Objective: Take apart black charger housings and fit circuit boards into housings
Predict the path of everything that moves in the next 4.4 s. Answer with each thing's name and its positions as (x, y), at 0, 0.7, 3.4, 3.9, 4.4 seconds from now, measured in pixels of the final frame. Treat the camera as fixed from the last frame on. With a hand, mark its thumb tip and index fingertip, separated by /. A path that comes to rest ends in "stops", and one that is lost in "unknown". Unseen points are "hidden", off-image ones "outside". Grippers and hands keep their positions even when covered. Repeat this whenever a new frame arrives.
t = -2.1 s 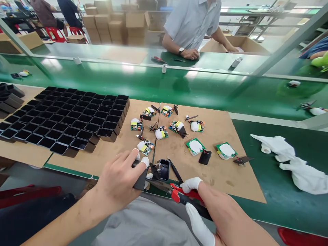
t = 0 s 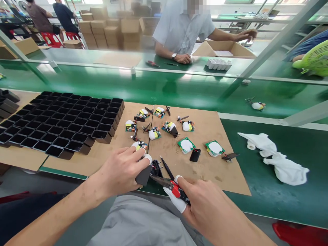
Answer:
red-handled pliers: (174, 188) (171, 189) (207, 181) (223, 185) (234, 181)
black charger housing: (144, 174) (141, 175) (126, 168) (128, 171) (126, 169)
left hand: (137, 167)/(142, 168) (136, 167)/(137, 170) (137, 170)/(133, 166) (141, 172)/(135, 165) (139, 169)/(133, 159)
right hand: (190, 199)/(182, 199) (190, 201)/(180, 199) (224, 190)/(217, 190) (239, 195)/(226, 197) (234, 187)/(237, 195)

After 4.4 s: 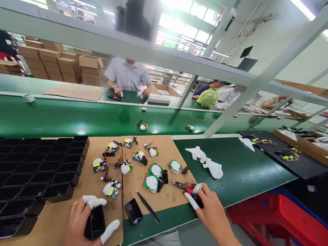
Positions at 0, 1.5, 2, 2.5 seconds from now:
red-handled pliers: (188, 188) (190, 181) stops
circuit board with black plug cover: (143, 127) (143, 127) (111, 120) (118, 179)
right hand: (190, 192)/(193, 198) (150, 165)/(149, 161) (108, 121)/(110, 118) (152, 177)/(137, 159)

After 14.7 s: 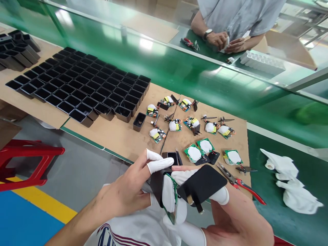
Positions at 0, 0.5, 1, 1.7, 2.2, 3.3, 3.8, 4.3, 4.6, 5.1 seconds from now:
black charger housing: (159, 187) (160, 186) (160, 184) (160, 183) (161, 182) (167, 191) (186, 184) (215, 186) (222, 195) (208, 180)
circuit board with black plug cover: (170, 195) (169, 193) (169, 190) (169, 187) (167, 186) (169, 194) (188, 188) (217, 189) (224, 197) (211, 183)
left hand: (158, 188)/(171, 158) (158, 187)/(172, 158) (159, 186)/(176, 161) (157, 185)/(176, 160) (159, 187)/(176, 158) (161, 190)/(183, 170) (178, 182)/(207, 162) (209, 188)/(243, 164) (203, 192)/(242, 172) (195, 183)/(218, 161)

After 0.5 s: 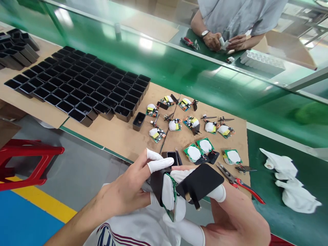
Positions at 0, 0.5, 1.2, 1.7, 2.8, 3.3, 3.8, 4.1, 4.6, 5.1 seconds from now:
black charger housing: (159, 185) (159, 184) (159, 183) (160, 182) (166, 190) (185, 184) (215, 186) (221, 194) (208, 180) (206, 166)
circuit board with black plug cover: (169, 192) (168, 190) (168, 187) (166, 186) (168, 193) (188, 188) (216, 188) (223, 197) (210, 182) hidden
left hand: (158, 187)/(172, 158) (158, 186)/(175, 160) (156, 184)/(176, 159) (159, 186)/(175, 158) (161, 190)/(183, 170) (178, 182)/(207, 161) (208, 188)/(242, 163) (202, 192)/(241, 171) (194, 183)/(217, 160) (198, 183)/(179, 150)

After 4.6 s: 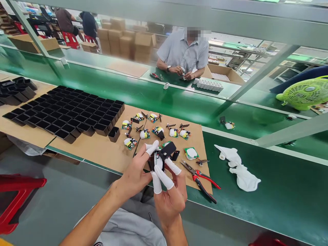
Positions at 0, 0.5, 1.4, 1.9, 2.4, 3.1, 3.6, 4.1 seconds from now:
black charger housing: (157, 161) (156, 152) (141, 147) (134, 150) (133, 150) (135, 151) (136, 152) (112, 169)
circuit board with black plug cover: (158, 163) hidden hidden (134, 151) (133, 152) (136, 154) (137, 155) hidden
left hand: (153, 170)/(162, 147) (145, 161)/(134, 142) (136, 147)/(134, 137) (126, 142)/(132, 139) (130, 144)/(134, 139) (129, 143)/(137, 142) (130, 144)/(137, 142) unknown
right hand: (154, 176)/(157, 169) (163, 153)/(159, 147) (140, 151)/(141, 150) (132, 164)/(138, 150) (130, 160)/(135, 155) (130, 169)/(143, 158) (133, 166)/(138, 162) (130, 163)/(130, 162)

